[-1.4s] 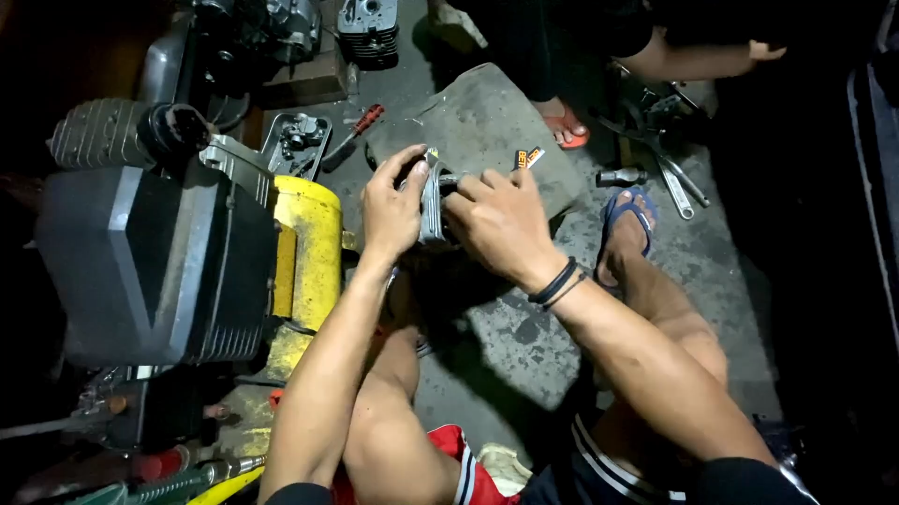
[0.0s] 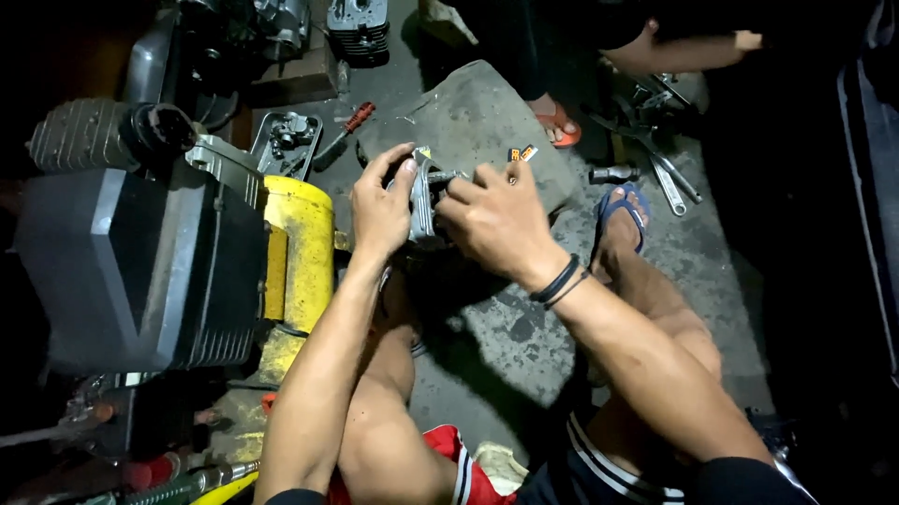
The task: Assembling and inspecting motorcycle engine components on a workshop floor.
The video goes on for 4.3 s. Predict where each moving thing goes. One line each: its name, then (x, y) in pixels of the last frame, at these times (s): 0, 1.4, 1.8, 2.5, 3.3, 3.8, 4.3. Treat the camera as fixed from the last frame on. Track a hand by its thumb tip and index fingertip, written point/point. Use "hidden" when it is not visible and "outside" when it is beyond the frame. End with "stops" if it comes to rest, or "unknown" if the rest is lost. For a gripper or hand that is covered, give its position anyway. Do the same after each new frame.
finned silver cylinder head: (428, 206) (428, 206) (428, 206) (434, 210) (445, 214) (449, 219) (454, 220)
left hand: (414, 165)/(413, 149) (414, 167)/(413, 150) (411, 168)/(412, 150) (430, 173)/(431, 153) (443, 177)/(449, 158) (451, 183)/(458, 162) (453, 185)/(464, 165)
right hand: (446, 216)/(453, 208) (454, 218)/(461, 210) (455, 224)/(464, 216) (458, 210)/(466, 205) (471, 221)/(477, 205) (467, 216)/(483, 206) (475, 220)/(484, 207)

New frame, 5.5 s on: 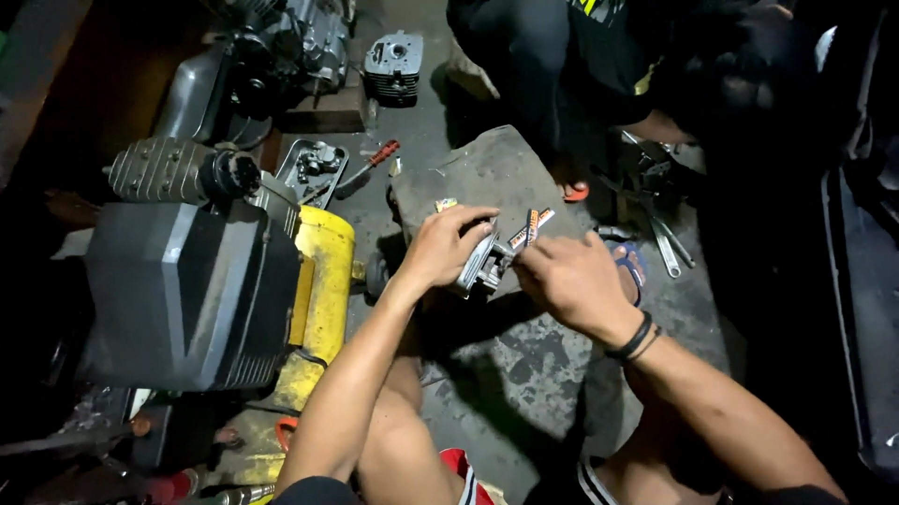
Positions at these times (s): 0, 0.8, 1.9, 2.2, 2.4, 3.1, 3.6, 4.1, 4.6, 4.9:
right hand: (522, 270)/(531, 268) (516, 278)/(524, 278) (508, 274)/(514, 274) (514, 273)/(514, 271) (512, 270)/(515, 270) (508, 269)/(510, 264) (514, 269)/(517, 267) stops

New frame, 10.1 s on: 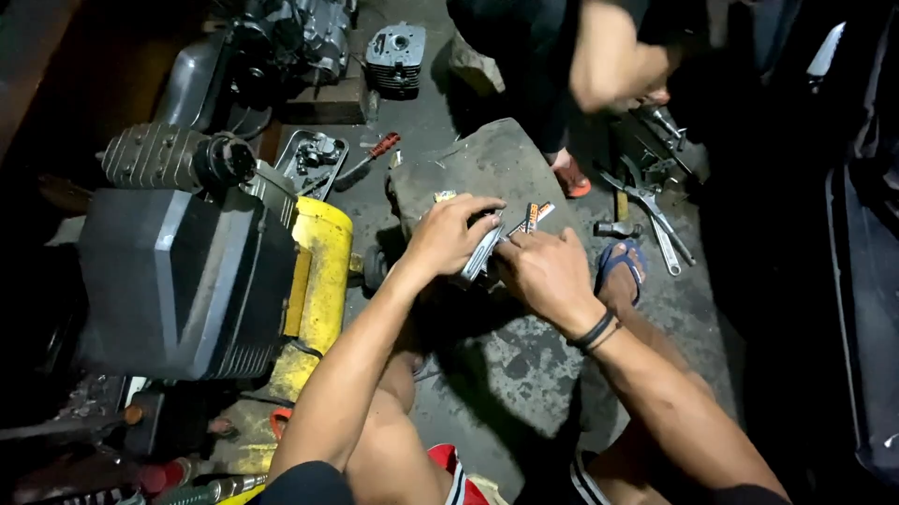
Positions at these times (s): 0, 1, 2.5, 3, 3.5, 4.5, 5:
finned silver cylinder head: (482, 252) (481, 255) (498, 268) (507, 271) (505, 224) (504, 240) (495, 245)
slim metal rod tool: hidden hidden hidden (663, 238) (609, 160) (592, 154) (592, 154)
left hand: (494, 218)/(504, 205) (493, 216)/(502, 203) (501, 227)/(503, 208) (518, 257)/(512, 218) (518, 226)/(513, 189) (511, 244)/(507, 207) (501, 242)/(494, 206)

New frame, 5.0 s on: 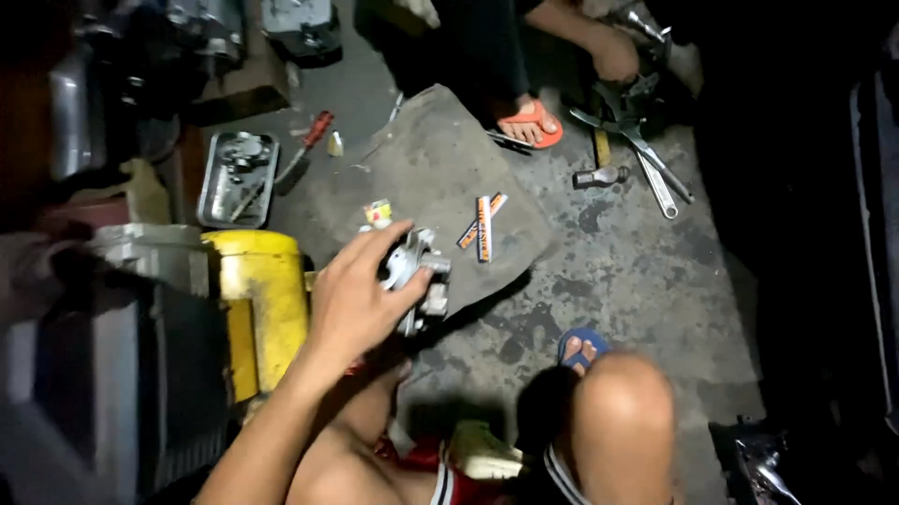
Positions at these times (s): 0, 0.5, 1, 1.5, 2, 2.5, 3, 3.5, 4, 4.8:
finned silver cylinder head: (414, 281) (451, 272) (376, 287) (381, 287) (395, 295) (395, 300) (375, 295) (384, 287) stops
slim metal rod tool: (510, 139) hidden hidden hidden hidden hidden (529, 251) (489, 264) (439, 285) (434, 270)
left hand: (422, 276)/(404, 225) (465, 255)/(436, 202) outside outside (374, 333)/(341, 272) (394, 318)/(349, 252) (388, 296)/(336, 259) (375, 268)/(345, 230) (371, 261)/(349, 226) (378, 265)/(354, 229)
right hand: (674, 476)/(670, 489) (505, 317)/(533, 230) (416, 325)/(421, 244) (431, 316)/(437, 242) (433, 324)/(439, 247) (461, 327)/(452, 244) (505, 287)/(528, 254) (495, 285)/(488, 266) (452, 298)/(437, 287) (437, 279)/(437, 268)

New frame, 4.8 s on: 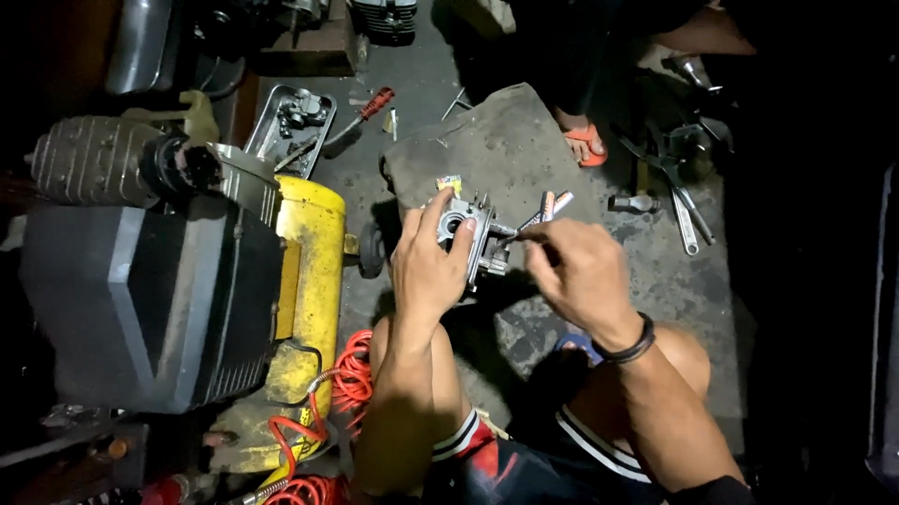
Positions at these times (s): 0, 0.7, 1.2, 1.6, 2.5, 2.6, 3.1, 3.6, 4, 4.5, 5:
finned silver cylinder head: (473, 241) (470, 244) (481, 229) (494, 210) (479, 226) (479, 227) (476, 226) stops
slim metal rod tool: (517, 238) (498, 251) (517, 215) (545, 195) (523, 205) (525, 206) (518, 204) (514, 203) (504, 204) stops
left hand: (472, 225)/(452, 192) (466, 223)/(448, 192) (476, 180)/(453, 160) (494, 182)/(475, 153) (472, 174)/(467, 179) (469, 174)/(465, 178) (451, 172)/(464, 181) stops
right hand: (530, 242)/(528, 234) (509, 259)/(503, 248) (525, 226)/(515, 212) (546, 200)/(542, 190) (536, 208)/(530, 201) (535, 209)/(529, 200) (519, 208)/(516, 200) (512, 208)/(513, 202) (514, 202)/(511, 205) (509, 200)/(527, 231) (502, 203)/(517, 215)

